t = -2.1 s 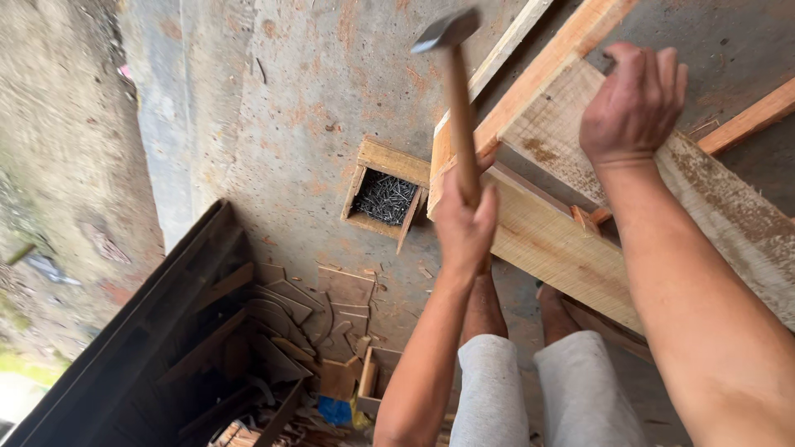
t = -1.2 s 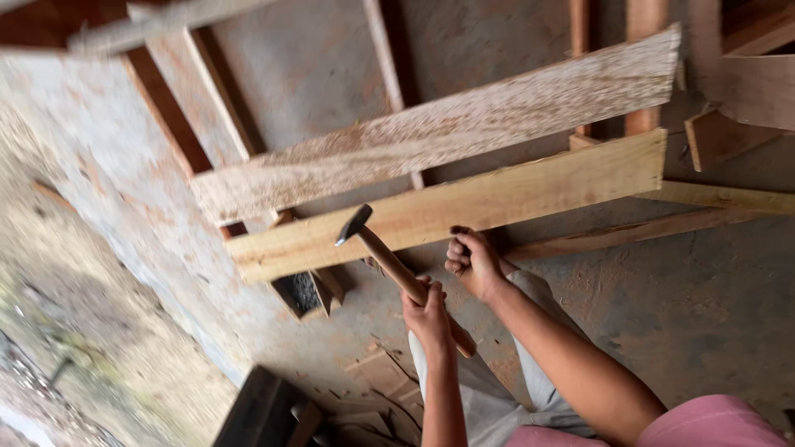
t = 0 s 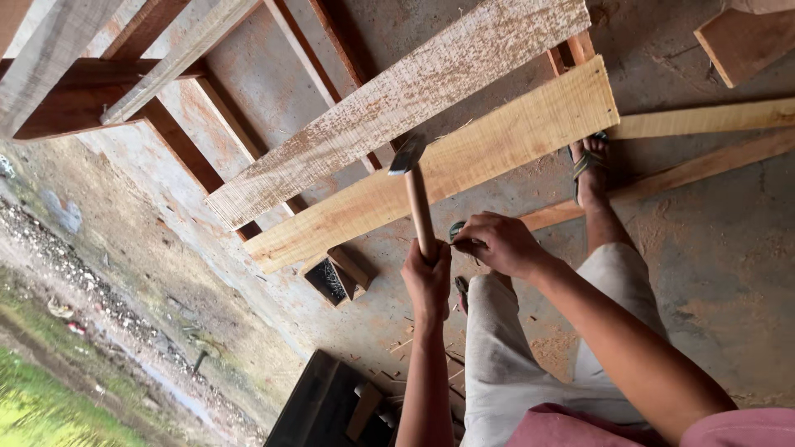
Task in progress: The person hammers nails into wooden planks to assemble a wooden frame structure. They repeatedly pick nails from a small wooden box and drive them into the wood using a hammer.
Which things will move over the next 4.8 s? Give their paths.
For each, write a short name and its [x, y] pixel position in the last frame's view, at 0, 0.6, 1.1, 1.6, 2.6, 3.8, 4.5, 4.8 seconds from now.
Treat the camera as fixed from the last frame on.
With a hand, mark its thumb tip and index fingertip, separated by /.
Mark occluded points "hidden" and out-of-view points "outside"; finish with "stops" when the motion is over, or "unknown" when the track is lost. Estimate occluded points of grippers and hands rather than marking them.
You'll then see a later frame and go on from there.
hammer with wooden handle: [419, 209] [517, 74] [497, 66] [497, 63] [505, 59] [507, 55] [508, 54] [536, 40]
left hand: [445, 244]/[439, 251] [517, 115]/[502, 119] [490, 109]/[478, 112] [492, 107]/[481, 106] [498, 104]/[485, 109] [499, 100]/[486, 106] [501, 101]/[489, 85] [514, 95]/[503, 72]
right hand: [460, 248]/[460, 242] [633, 73]/[628, 58] unknown

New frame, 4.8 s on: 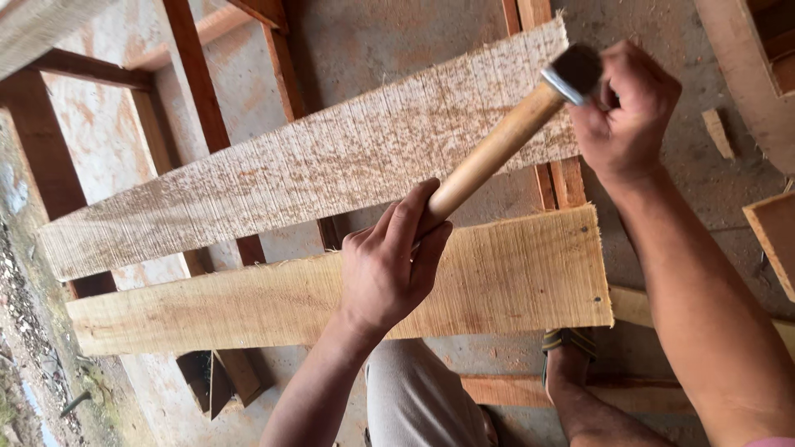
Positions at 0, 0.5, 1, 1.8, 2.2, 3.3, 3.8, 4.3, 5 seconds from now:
hammer with wooden handle: [494, 149] [493, 131] [485, 124] [455, 152] [471, 162] [466, 133] [463, 121] [477, 136] [447, 127]
small metal nail: [570, 70] [565, 72] [560, 75] hidden hidden [552, 89] stops
left hand: [445, 225]/[429, 183] [444, 204]/[428, 162] [442, 206]/[425, 163] [425, 217]/[411, 181] [437, 228]/[417, 188] [430, 204]/[415, 180] [440, 187]/[422, 173] [437, 209]/[422, 167] [423, 199]/[408, 163]
right hand: [570, 66]/[582, 82] [556, 75]/[568, 82] [556, 74]/[572, 89] [558, 118]/[544, 114] [555, 118]/[544, 122] [545, 120]/[537, 115] [549, 118]/[542, 82] [554, 120]/[549, 74] [550, 115]/[545, 64]

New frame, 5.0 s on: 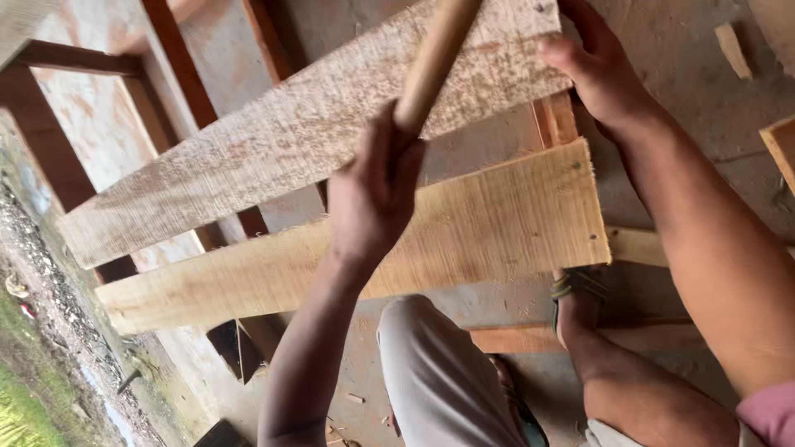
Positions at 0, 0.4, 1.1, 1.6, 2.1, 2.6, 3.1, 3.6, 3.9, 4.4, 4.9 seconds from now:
hammer with wooden handle: [431, 68] [438, 83] [462, 74] [460, 71] [460, 50] [308, 233] [329, 265] [327, 268] [329, 271] [285, 289] [285, 289]
narrow yellow wooden plank: [640, 247] [640, 247] [640, 247] [640, 247] [640, 247] [640, 247] [754, 273] [763, 241] [761, 292] outside outside
left hand: [413, 150]/[394, 113] [415, 167]/[393, 129] [417, 139]/[406, 139] [430, 130]/[407, 133] [434, 119]/[408, 123] [341, 284]/[325, 291] [326, 306]/[303, 288] [328, 306]/[303, 275] [333, 308]/[309, 276] outside/[279, 377] [87, 351]/[98, 324]
right hand: [543, 41]/outside [549, 52]/[549, 59] [556, 77]/[554, 42] [558, 67]/[570, 25] [553, 70]/[572, 35] [678, 186]/[720, 161] [708, 287]/[746, 238] [744, 268]/[785, 221] outside [619, 379]/[662, 299] [461, 336]/[491, 260]

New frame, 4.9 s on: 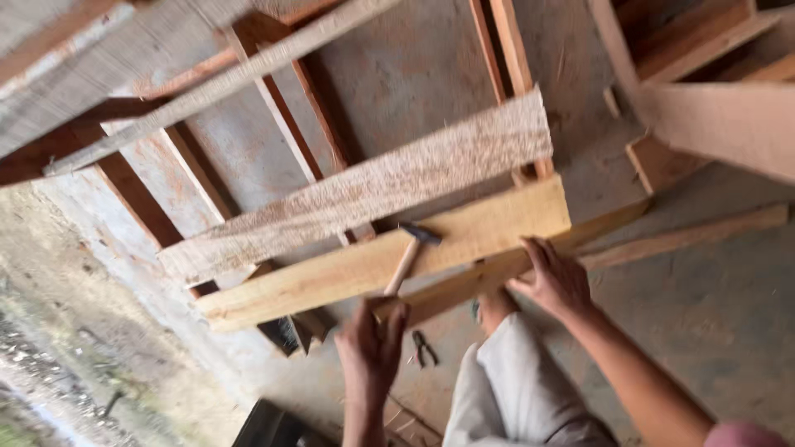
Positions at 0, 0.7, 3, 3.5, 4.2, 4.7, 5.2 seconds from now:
narrow yellow wooden plank: [509, 267] [377, 256] [272, 131] [290, 136] [298, 128] [281, 131] [299, 144]
left hand: [403, 306]/[391, 297] [210, 332]/[220, 325] unknown
right hand: [509, 280]/[524, 239] [408, 270]/[410, 225] [512, 49]/[525, 55] [554, 39]/[555, 51] [558, 30]/[577, 19] [546, 56]/[550, 42] [464, 214]/[465, 206]

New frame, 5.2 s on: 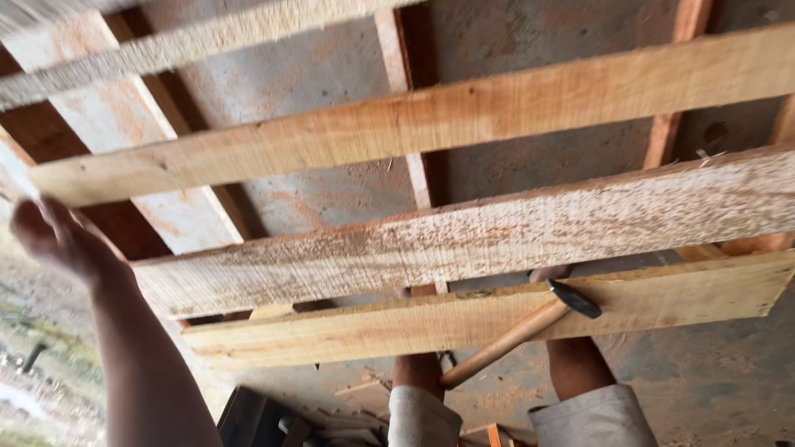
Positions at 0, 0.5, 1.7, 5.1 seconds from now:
narrow yellow wooden plank: [397, 127] [399, 130] [430, 100] [401, 48]
left hand: [45, 198]/[30, 193] [41, 184]/[38, 182] [54, 155]/[66, 158] [21, 101]/[13, 95]
right hand: [574, 241]/[573, 227] [562, 248]/[562, 233] outside outside

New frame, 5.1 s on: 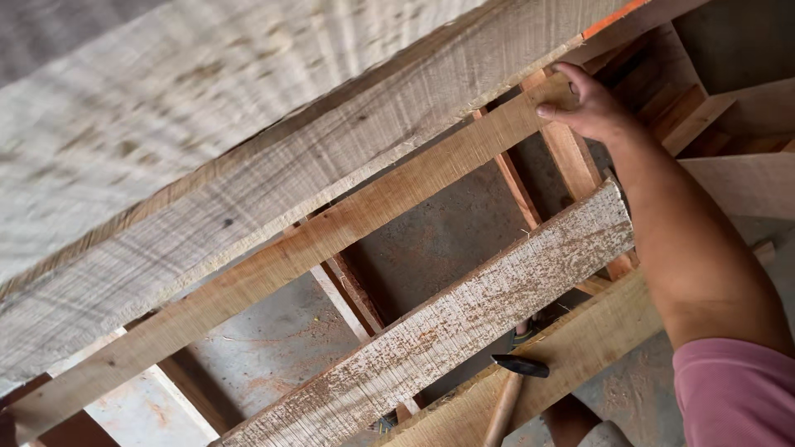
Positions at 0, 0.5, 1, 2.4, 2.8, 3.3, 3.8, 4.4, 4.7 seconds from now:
narrow yellow wooden plank: [311, 243] [315, 247] [312, 244] [323, 238] [340, 226] [356, 218] [382, 202] stops
right hand: [539, 115]/[562, 66] [540, 113]/[570, 65] [538, 104]/[554, 83] [518, 96]/[522, 91] [533, 104]/[557, 86] [527, 121]/[563, 110] [523, 128]/[548, 113] [525, 139]/[536, 122] [527, 138]/[536, 121]

